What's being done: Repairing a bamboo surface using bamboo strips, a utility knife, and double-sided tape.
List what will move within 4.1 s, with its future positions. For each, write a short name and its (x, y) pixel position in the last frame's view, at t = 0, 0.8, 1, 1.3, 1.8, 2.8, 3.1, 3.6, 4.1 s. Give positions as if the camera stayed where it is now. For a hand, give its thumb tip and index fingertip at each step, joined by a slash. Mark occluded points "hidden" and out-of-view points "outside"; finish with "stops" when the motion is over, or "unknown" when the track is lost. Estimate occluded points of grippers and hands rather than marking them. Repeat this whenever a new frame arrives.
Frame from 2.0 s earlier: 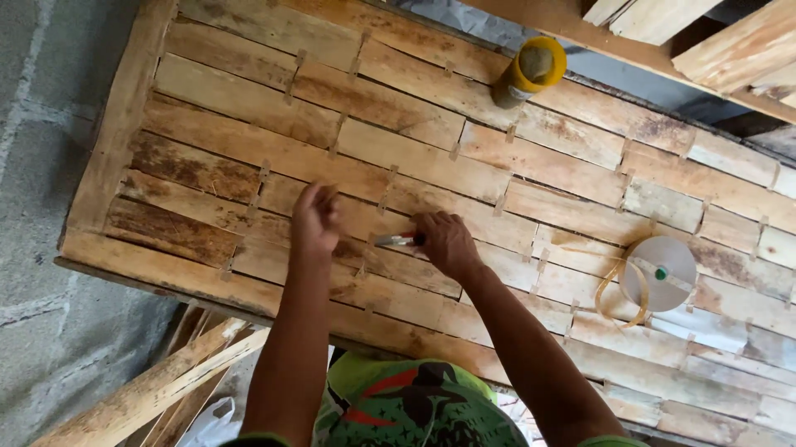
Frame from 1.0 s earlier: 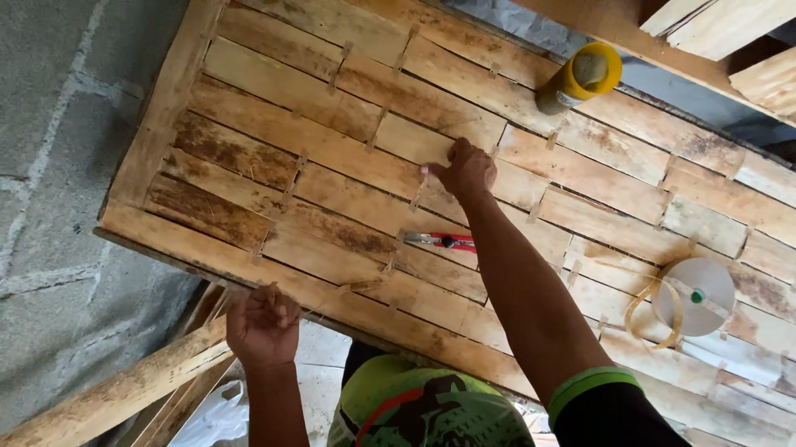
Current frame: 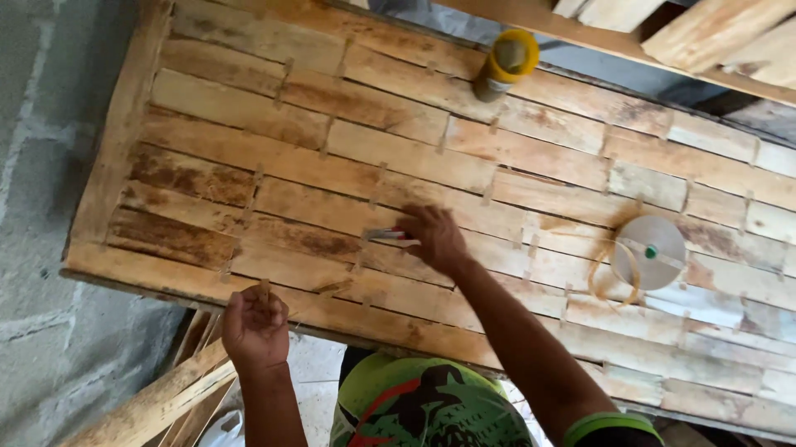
tan strip of tape: (265, 293) (456, 217) (460, 174) (461, 159) (458, 129) (466, 130) (477, 131) (464, 134) (455, 149)
left hand: (231, 297)/(260, 289) (446, 195)/(448, 201) (461, 171)/(461, 171) (462, 155)/(463, 158) (456, 130)/(455, 138) (409, 108)/(409, 111) (472, 145)/(468, 143) (460, 124)/(464, 141) (455, 125)/(453, 144)
right hand: (406, 250)/(397, 225) (468, 232)/(465, 216) (480, 162)/(466, 165) (470, 149)/(463, 154) (468, 120)/(468, 121) (501, 119)/(505, 121) (492, 118)/(492, 118) (471, 107)/(472, 106) (466, 111)/(465, 110)

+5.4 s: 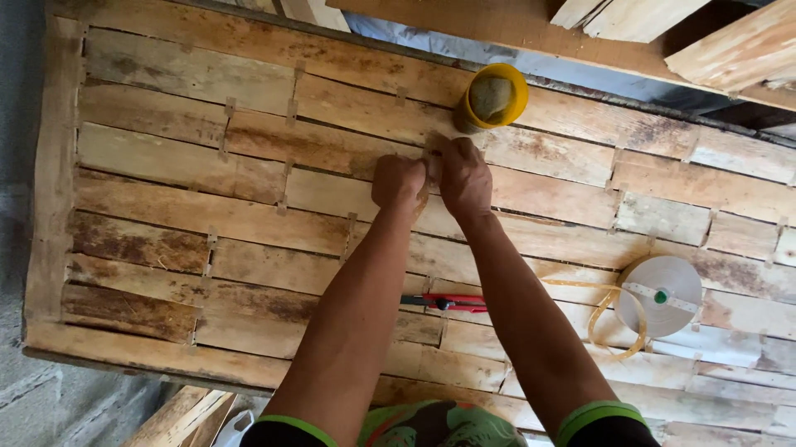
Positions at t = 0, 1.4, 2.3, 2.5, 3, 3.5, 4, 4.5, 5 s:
red utility knife: (445, 302) (445, 302) (457, 178) (451, 175) (453, 180) (456, 198) (428, 338) (457, 339) (457, 339)
tan strip of tape: (430, 176) (413, 205) (406, 206) (408, 206) (410, 204) (408, 207) (434, 265) (469, 343) (485, 353)
left hand: (420, 162)/(414, 175) (420, 164)/(421, 174) (414, 164)/(417, 170) (418, 164)/(421, 170) (417, 161)/(416, 172) (410, 161)/(412, 174) (270, 251)/(271, 245) (465, 348)/(461, 342) (470, 329)/(478, 327)
right hand: (444, 160)/(436, 141) (440, 329)/(439, 290) (463, 195)/(471, 184) (457, 192)/(464, 177) (459, 194)/(468, 190) (467, 214)/(472, 208) (455, 362)/(437, 347) (485, 348)/(480, 334) (505, 384)/(501, 378)

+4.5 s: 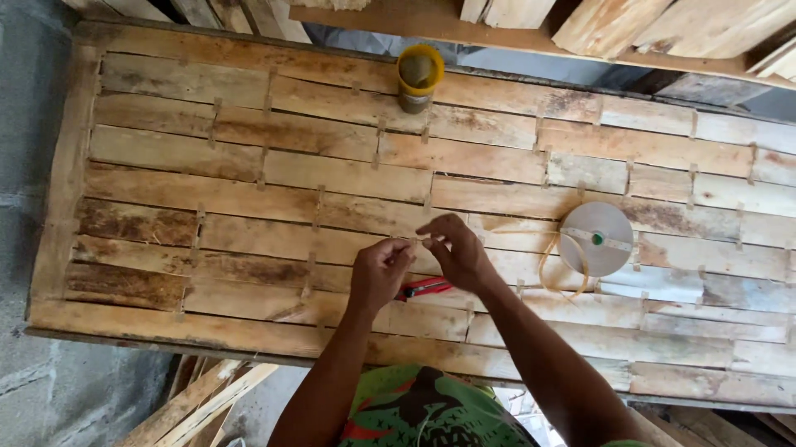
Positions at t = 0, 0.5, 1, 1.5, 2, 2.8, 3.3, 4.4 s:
tan strip of tape: (414, 243) (428, 249) (433, 246) (436, 182) (436, 180) (442, 184) (438, 184) (434, 191)
left hand: (411, 249)/(411, 250) (418, 240)/(425, 241) (432, 227)/(438, 223) (433, 180)/(435, 189) (436, 175)/(437, 185) (435, 177)/(435, 192) (432, 173)/(432, 193) (429, 184)/(423, 189)
right hand: (425, 241)/(420, 231) (441, 262)/(436, 254) (456, 231)/(454, 230) (439, 167)/(440, 165) (439, 161)/(438, 157) (434, 169)/(450, 150) (432, 172)/(449, 149) (435, 289)/(427, 283)

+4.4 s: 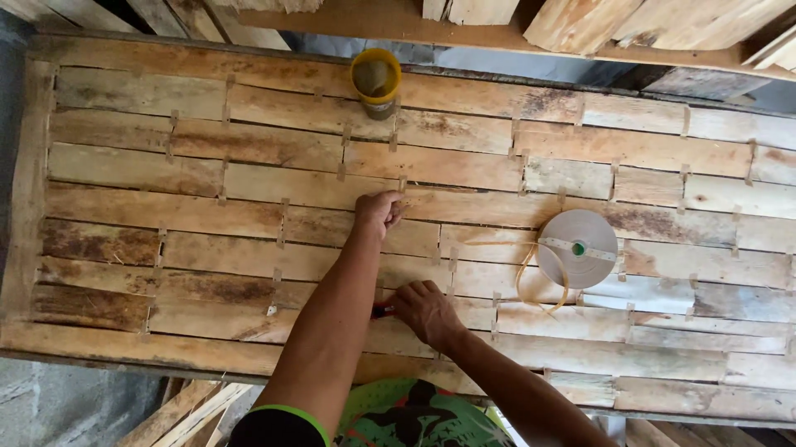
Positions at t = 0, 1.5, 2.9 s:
red utility knife: (384, 310) (434, 190) (398, 306)
left hand: (400, 193)/(392, 200) (397, 188)/(399, 190) (188, 330)/(183, 320)
right hand: (398, 313)/(390, 306) (449, 198)/(450, 188) (417, 315)/(412, 303)

